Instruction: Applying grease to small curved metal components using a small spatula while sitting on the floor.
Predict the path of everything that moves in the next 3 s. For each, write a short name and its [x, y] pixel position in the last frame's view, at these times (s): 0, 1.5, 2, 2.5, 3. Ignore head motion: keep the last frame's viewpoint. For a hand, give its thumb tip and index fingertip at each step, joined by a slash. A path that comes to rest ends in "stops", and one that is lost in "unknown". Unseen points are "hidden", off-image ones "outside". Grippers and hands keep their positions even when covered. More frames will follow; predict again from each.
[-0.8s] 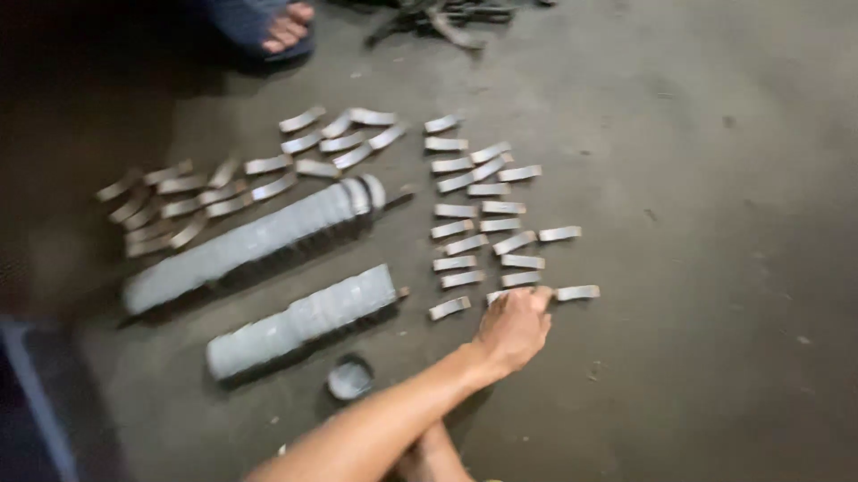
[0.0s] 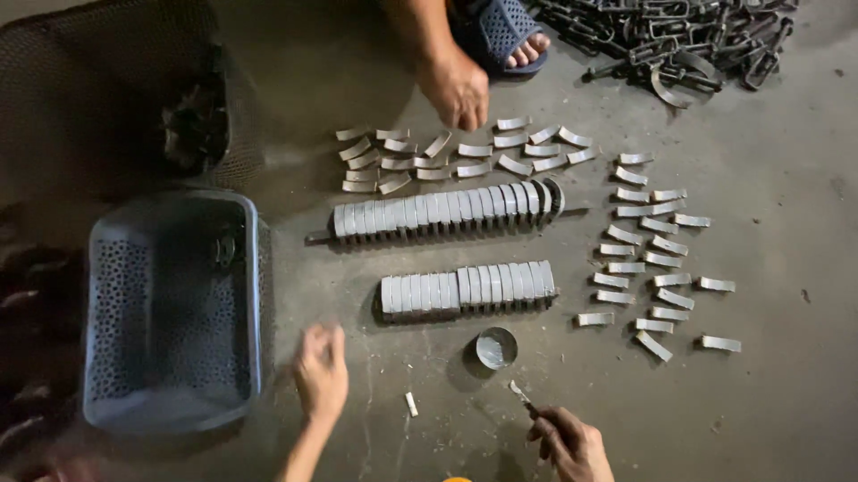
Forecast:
small round grease tin: [495, 349] [495, 349] [495, 349] [489, 354] [505, 415]
small spatula: [528, 404] [606, 191] [585, 277] [549, 354] [560, 353]
long dark metal rod: [322, 240] [337, 240] stops
left hand: [339, 332]/[331, 331] [367, 243]/[347, 231] [514, 396]/[461, 340] [506, 382]/[467, 336] [458, 399]/[472, 360]
right hand: [540, 421]/[533, 420] [598, 208]/[598, 206] [592, 295]/[585, 286] [560, 372]/[552, 358] [570, 370]/[562, 359]

